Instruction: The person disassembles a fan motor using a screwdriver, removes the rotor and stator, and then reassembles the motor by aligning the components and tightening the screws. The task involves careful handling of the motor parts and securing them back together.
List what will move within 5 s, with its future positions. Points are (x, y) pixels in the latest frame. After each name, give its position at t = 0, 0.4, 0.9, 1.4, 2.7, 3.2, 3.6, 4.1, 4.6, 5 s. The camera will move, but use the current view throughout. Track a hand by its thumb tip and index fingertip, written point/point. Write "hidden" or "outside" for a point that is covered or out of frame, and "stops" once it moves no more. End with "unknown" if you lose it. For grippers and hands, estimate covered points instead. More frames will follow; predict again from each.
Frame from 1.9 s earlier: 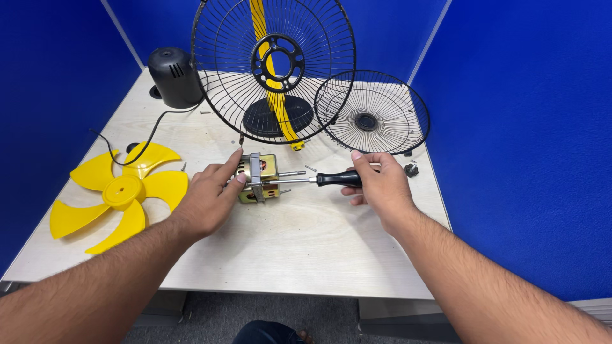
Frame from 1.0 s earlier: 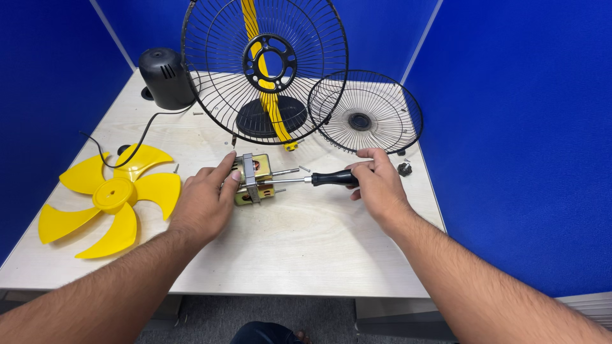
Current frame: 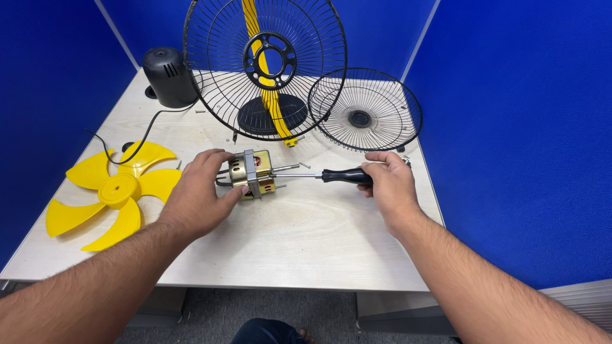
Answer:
black-handled screwdriver: (336, 176) (361, 178) (369, 178) (360, 182) (351, 177) stops
left hand: (242, 190)/(227, 157) (254, 189)/(241, 161) (255, 190)/(242, 158) (261, 193)/(236, 151) (255, 187)/(248, 152) (261, 183)/(253, 166) (246, 210)/(244, 157) (248, 204)/(247, 162) (246, 202)/(243, 164) (243, 201)/(243, 162)
right hand: (367, 167)/(366, 159) (394, 174)/(389, 170) (398, 179)/(390, 180) (373, 200)/(381, 185) (265, 209)/(272, 158) (256, 210)/(265, 157) (254, 207)/(266, 155) (257, 209)/(270, 157) (261, 207)/(268, 156) (265, 208)/(274, 154)

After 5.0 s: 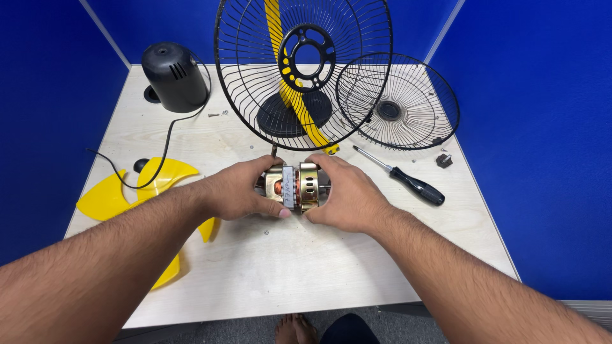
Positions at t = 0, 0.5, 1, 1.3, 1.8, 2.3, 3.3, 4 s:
brass motor front cover: (309, 186) (325, 187) (334, 189) (361, 184) (363, 185) (375, 177) stops
brass motor rear housing with rotor and shaft: (274, 183) (274, 186) (274, 187) (272, 180) (273, 180) (276, 180) (270, 198) (274, 202)
left hand: (292, 214)/(280, 169) (291, 217)/(284, 169) (290, 219)/(286, 168) (291, 210)/(278, 162) (291, 209)/(276, 161) (291, 213)/(281, 165) (297, 225)/(277, 156) (300, 226)/(284, 166)
right hand: (314, 219)/(315, 159) (324, 222)/(327, 166) (325, 220)/(335, 172) (355, 213)/(362, 158) (354, 214)/(385, 165) (323, 187)/(324, 180) (294, 188)/(289, 170) (302, 196)/(298, 183)

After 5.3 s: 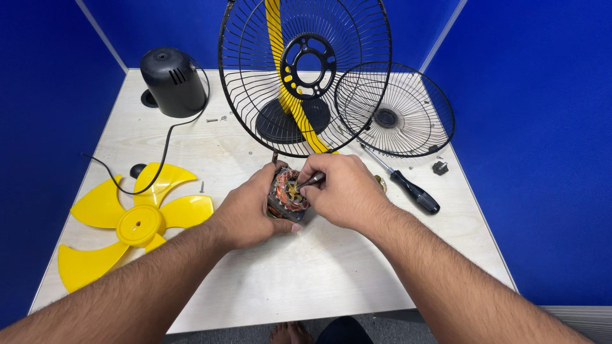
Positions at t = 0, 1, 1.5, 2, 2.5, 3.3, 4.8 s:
right hand: (303, 190)/(306, 185) (302, 189)/(312, 186) (298, 185)/(309, 182) (299, 184)/(309, 184) (299, 178)/(312, 179) (301, 184)/(318, 191) (302, 181)/(321, 195)

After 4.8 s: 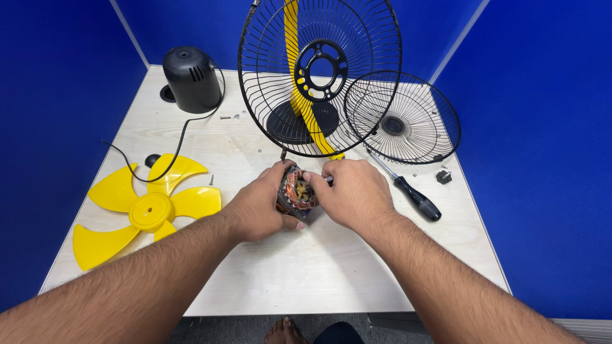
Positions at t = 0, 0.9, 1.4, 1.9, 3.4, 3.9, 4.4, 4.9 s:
stator with copper windings: (297, 191) (306, 184) (299, 175) (302, 167) (291, 162) (297, 169) (306, 164) (329, 160)
brass motor rear housing with rotor and shaft: (282, 202) (286, 181) (280, 173) (282, 167) (274, 170) (278, 177) (280, 172) (241, 179)
left hand: (302, 227)/(289, 165) (303, 222)/(285, 158) (303, 199)/(284, 162) (298, 171)/(275, 152) (278, 158)/(274, 155) (281, 159)/(279, 157) (283, 155)/(281, 155) (234, 160)/(247, 170)
right hand: (310, 179)/(328, 193) (330, 174)/(329, 185) (308, 169)/(338, 158) (309, 161)/(340, 150) (295, 158)/(290, 169) (293, 167)/(291, 184) (304, 162)/(304, 174) (337, 144)/(323, 161)

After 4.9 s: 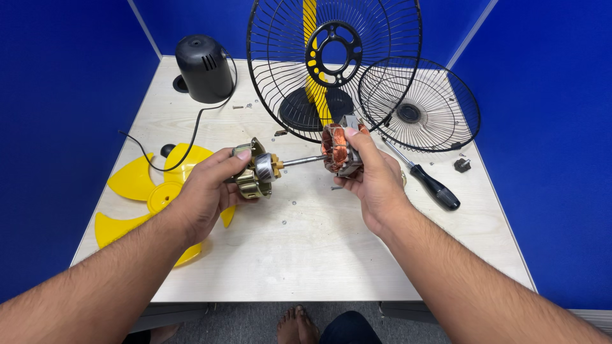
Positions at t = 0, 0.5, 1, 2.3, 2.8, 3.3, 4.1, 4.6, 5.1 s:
stator with copper windings: (343, 149) (296, 159) (291, 164) (287, 172) (288, 163) (336, 157) (366, 155) (368, 161) (372, 141)
brass motor rear housing with rotor and shaft: (253, 169) (263, 173) (274, 173) (270, 184) (273, 180) (324, 177) (354, 179) (350, 178) (333, 182)
left hand: (246, 149)/(259, 159) (246, 149)/(269, 158) (262, 147)/(278, 156) (266, 152)/(277, 172) (266, 145)/(273, 164) (315, 138)/(320, 157) (353, 142)/(349, 136) (339, 134)/(353, 141) (323, 141)/(338, 157)
right hand: (352, 132)/(337, 150) (294, 154)/(304, 161) (296, 157)/(293, 166) (293, 156)/(289, 179) (284, 153)/(290, 182) (339, 143)/(335, 165) (372, 141)/(358, 163) (369, 142)/(358, 174) (378, 123)/(379, 142)

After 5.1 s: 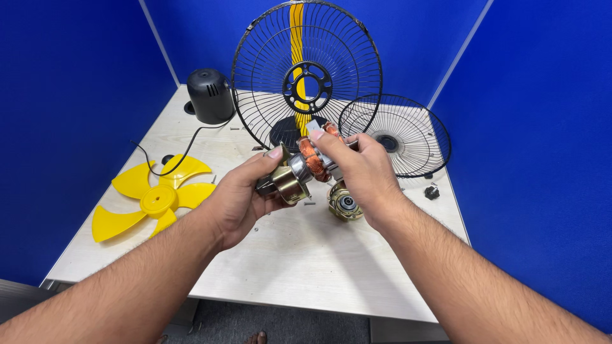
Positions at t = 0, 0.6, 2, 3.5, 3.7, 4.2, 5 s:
stator with copper windings: (320, 152) (309, 163) (289, 181) (287, 187) (278, 176) (255, 177) (257, 182)
brass motor rear housing with rotor and shaft: (285, 182) (295, 179) (272, 207) (280, 206) (271, 198) (244, 195) (252, 202)
left hand: (276, 146)/(293, 163) (287, 148)/(302, 152) (274, 157)/(283, 174) (279, 164)/(289, 178) (270, 161)/(279, 175) (254, 164)/(245, 178) (248, 167)/(253, 181)
right hand: (321, 135)/(331, 155) (305, 149)/(314, 175) (270, 197)/(288, 172) (299, 174)/(293, 169) (318, 168)/(312, 165) (339, 213)/(350, 192) (331, 211)/(358, 176)

